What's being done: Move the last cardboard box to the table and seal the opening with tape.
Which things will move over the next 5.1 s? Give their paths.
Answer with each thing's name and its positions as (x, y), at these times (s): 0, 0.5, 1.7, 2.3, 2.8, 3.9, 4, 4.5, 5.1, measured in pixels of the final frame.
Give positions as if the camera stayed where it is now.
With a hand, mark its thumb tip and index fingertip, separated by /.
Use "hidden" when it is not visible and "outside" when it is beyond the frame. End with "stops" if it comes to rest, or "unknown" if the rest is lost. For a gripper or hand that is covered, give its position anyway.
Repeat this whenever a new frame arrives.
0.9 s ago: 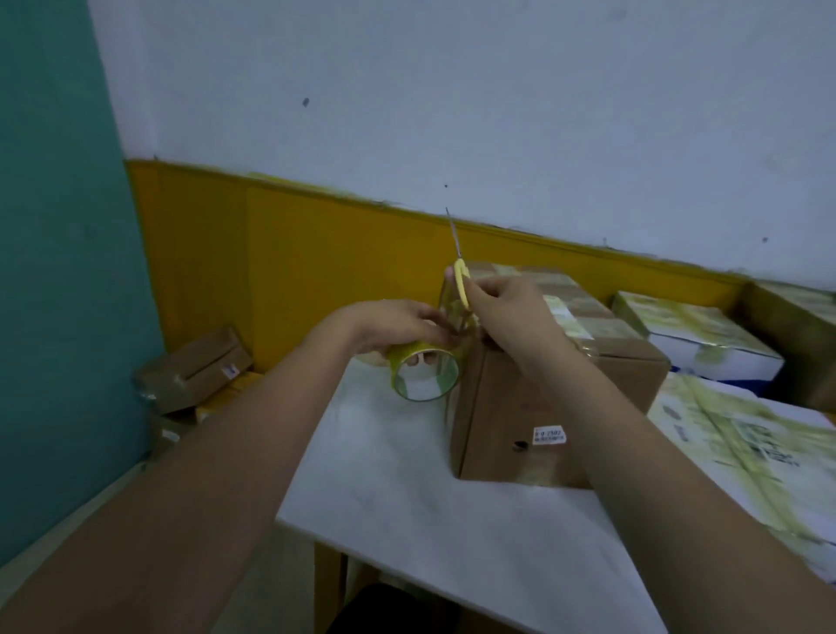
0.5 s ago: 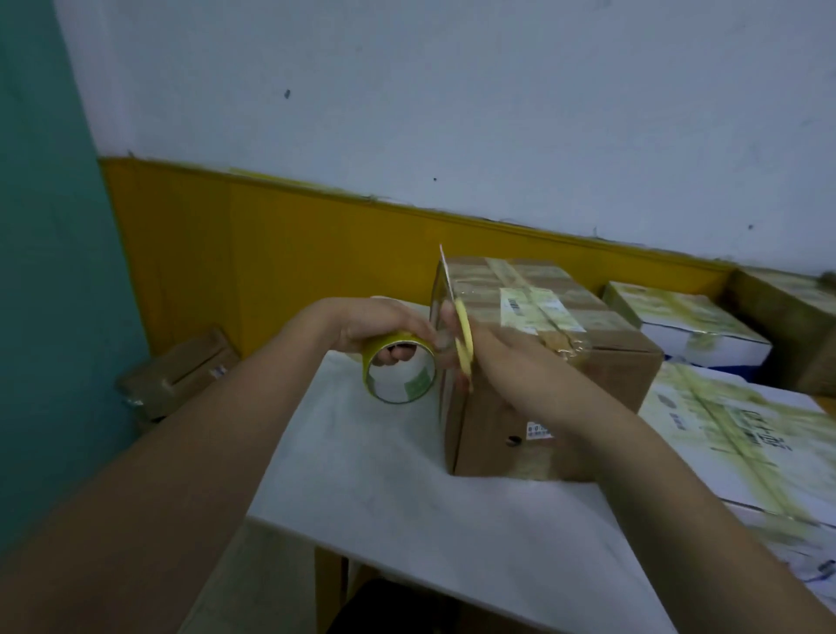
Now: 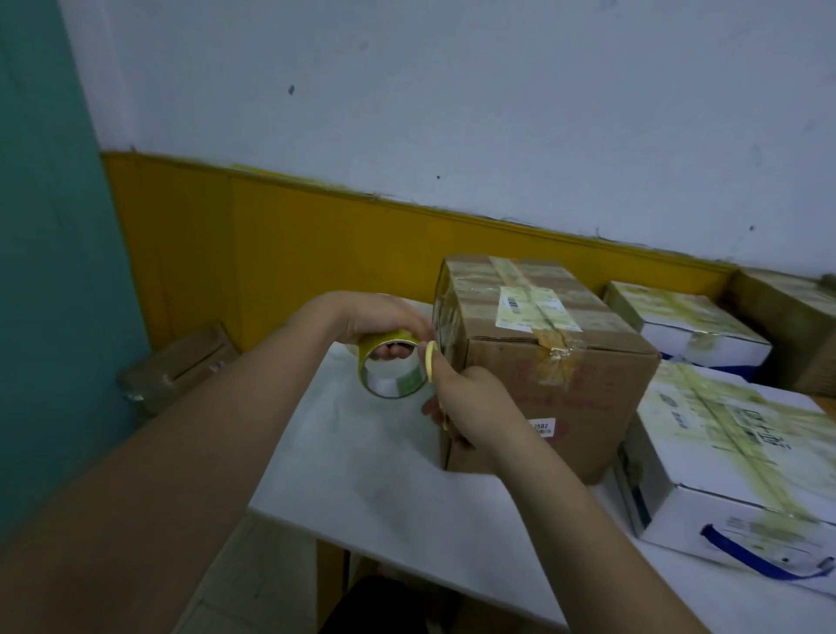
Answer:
yellow tape roll: (393, 363) (363, 390) (240, 550) (261, 576) (268, 565) hidden hidden (303, 577) hidden
yellow-handled scissors: (431, 356) (409, 407) (396, 443) stops
left hand: (427, 340)/(425, 354) (398, 365)/(398, 376) (271, 482)/(248, 430) (267, 487)/(221, 452) (277, 466)/(187, 444) (525, 309)/(454, 310) (522, 309)/(454, 306) (533, 329)/(498, 315) (503, 327)/(478, 297)
right hand: (425, 339)/(426, 404) (397, 400)/(397, 445) (271, 454)/(292, 473) (278, 472)/(298, 480) (283, 466)/(313, 448) (589, 322)/(601, 339) (587, 322)/(596, 337) (618, 339)/(623, 332) (630, 344)/(627, 319)

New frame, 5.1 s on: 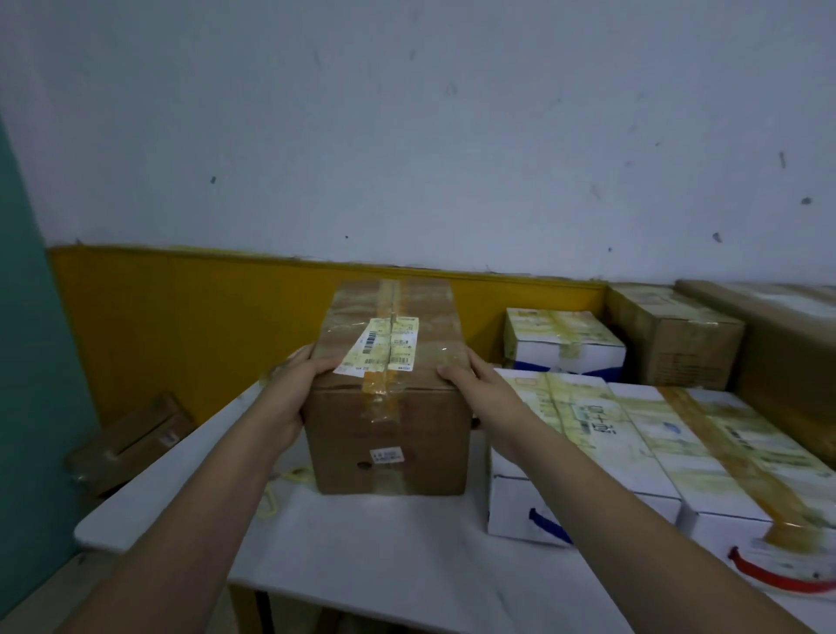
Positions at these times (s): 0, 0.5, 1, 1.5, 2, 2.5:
brown cardboard box with red print and white labels: (391, 388) (423, 325) (438, 339) (417, 343) (409, 344) (432, 337)
left hand: (344, 359)/(330, 337) (385, 292)/(387, 293) (411, 299)/(408, 295) (354, 297)/(322, 308) (367, 304)/(335, 302) (393, 277)/(384, 296)
right hand: (440, 359)/(454, 340) (461, 290)/(469, 289) (481, 302)/(475, 308) (437, 302)/(450, 331) (459, 289)/(484, 293) (467, 324)/(489, 299)

